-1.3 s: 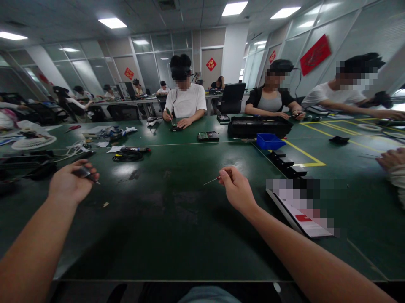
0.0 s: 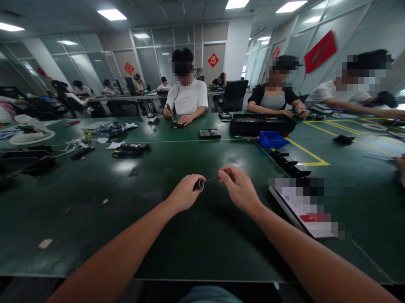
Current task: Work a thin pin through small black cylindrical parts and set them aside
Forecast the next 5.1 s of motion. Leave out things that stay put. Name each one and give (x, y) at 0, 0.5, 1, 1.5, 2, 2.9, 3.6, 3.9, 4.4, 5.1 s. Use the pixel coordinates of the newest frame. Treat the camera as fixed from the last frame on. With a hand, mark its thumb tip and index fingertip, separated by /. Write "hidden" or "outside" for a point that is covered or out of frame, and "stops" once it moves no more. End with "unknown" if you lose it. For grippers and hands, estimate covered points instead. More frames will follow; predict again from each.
left hand: (202, 189)/(207, 183) (201, 185)/(204, 176) stops
right hand: (220, 171)/(218, 175) (225, 168)/(222, 169) (224, 168)/(221, 169) (222, 168)/(224, 179) (216, 173)/(225, 182) (223, 174)/(216, 171) (220, 175)/(215, 172) (221, 173)/(219, 173) (228, 164)/(226, 171) (224, 167)/(221, 172)

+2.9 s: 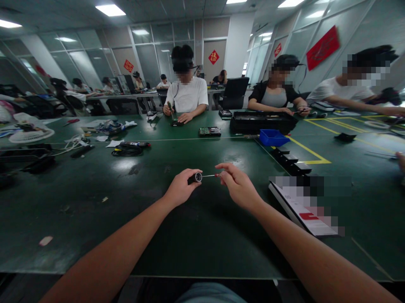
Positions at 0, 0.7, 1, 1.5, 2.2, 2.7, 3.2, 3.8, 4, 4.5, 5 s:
small black cylindrical part: (196, 178) (196, 179) (197, 178) (198, 179) (198, 179) (198, 179) (197, 179) (197, 177) (197, 177) (198, 179) (185, 167)
left hand: (199, 183)/(203, 172) (200, 183)/(203, 174) (200, 183)/(204, 174) (201, 183)/(207, 173) (202, 184)/(205, 173) (203, 184)/(206, 174) (202, 184)/(205, 173) (200, 180)/(204, 169) (200, 181)/(204, 171) (201, 183)/(204, 174) (191, 164)/(191, 161)
right hand: (223, 172)/(215, 169) (219, 173)/(214, 170) (220, 171)/(219, 171) (228, 161)/(226, 169) (224, 165)/(221, 170) (223, 169)/(219, 172) (225, 168)/(220, 167) (232, 162)/(228, 168) (231, 162)/(227, 167) (226, 166)/(224, 170) (229, 164)/(226, 168)

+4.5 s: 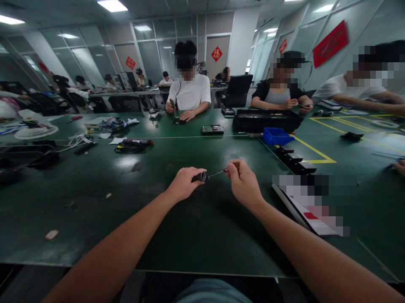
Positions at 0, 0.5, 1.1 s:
small black cylindrical part: (200, 177) (188, 164) (207, 182)
left hand: (203, 181)/(207, 172) (193, 162)/(194, 159) (212, 187)/(212, 182)

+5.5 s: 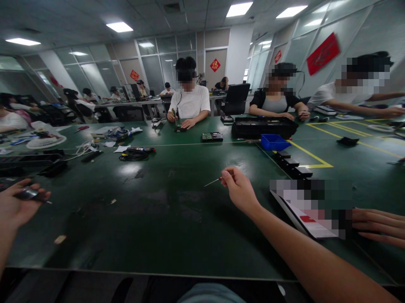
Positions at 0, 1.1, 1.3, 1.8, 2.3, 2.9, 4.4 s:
small black cylindrical part: (29, 194) (207, 190) (204, 186) (199, 178) stops
left hand: (40, 184)/(42, 182) (210, 194)/(215, 177) (204, 192)/(210, 177) (203, 183)/(205, 173) (204, 184)/(206, 174) stops
right hand: (223, 172)/(221, 176) (225, 172)/(223, 172) (225, 171)/(223, 173) (225, 170)/(223, 169) (222, 171)/(229, 184) (219, 177)/(221, 180) (227, 168)/(224, 171)

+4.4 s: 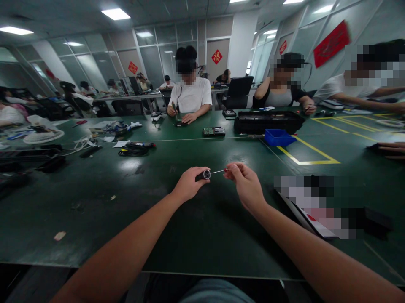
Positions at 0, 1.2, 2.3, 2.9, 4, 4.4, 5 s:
thin metal pin tool with red handle: (221, 171) (223, 171) (221, 174) (221, 171) (229, 167) stops
small black cylindrical part: (204, 175) (205, 176) (203, 175) (203, 174) (199, 169) (211, 187) (192, 167)
left hand: (209, 180)/(211, 170) (209, 182)/(211, 171) (209, 181)/(210, 171) (208, 180)/(209, 170) (206, 171)/(204, 165) (215, 189)/(217, 184) (198, 166)/(201, 164)
right hand: (231, 164)/(227, 167) (232, 164)/(228, 167) (227, 170)/(224, 173) (231, 165)/(228, 166) (242, 161)/(238, 165) stops

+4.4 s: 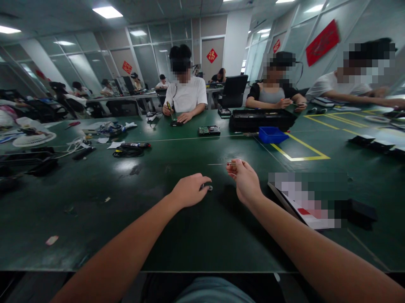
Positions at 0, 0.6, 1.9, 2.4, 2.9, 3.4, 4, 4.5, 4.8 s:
thin metal pin tool with red handle: (223, 165) (222, 165) (219, 168) (218, 169) (219, 169) (219, 168) (214, 179) (216, 170) (215, 170)
small black cylindrical part: (206, 185) (186, 166) hidden hidden hidden hidden hidden hidden hidden
small black cylindrical part: hidden hidden hidden (43, 185) (128, 158) (194, 174) (195, 179) (198, 178) (198, 177)
left hand: (210, 188)/(212, 183) (193, 165)/(196, 163) unknown
right hand: (235, 157)/(232, 162) (234, 158)/(231, 162) (231, 159)/(227, 163) (230, 159)/(226, 164) (231, 159)/(226, 163) (231, 159)/(227, 163) (220, 164)/(220, 173) (225, 162)/(222, 165) (224, 163)/(221, 165)

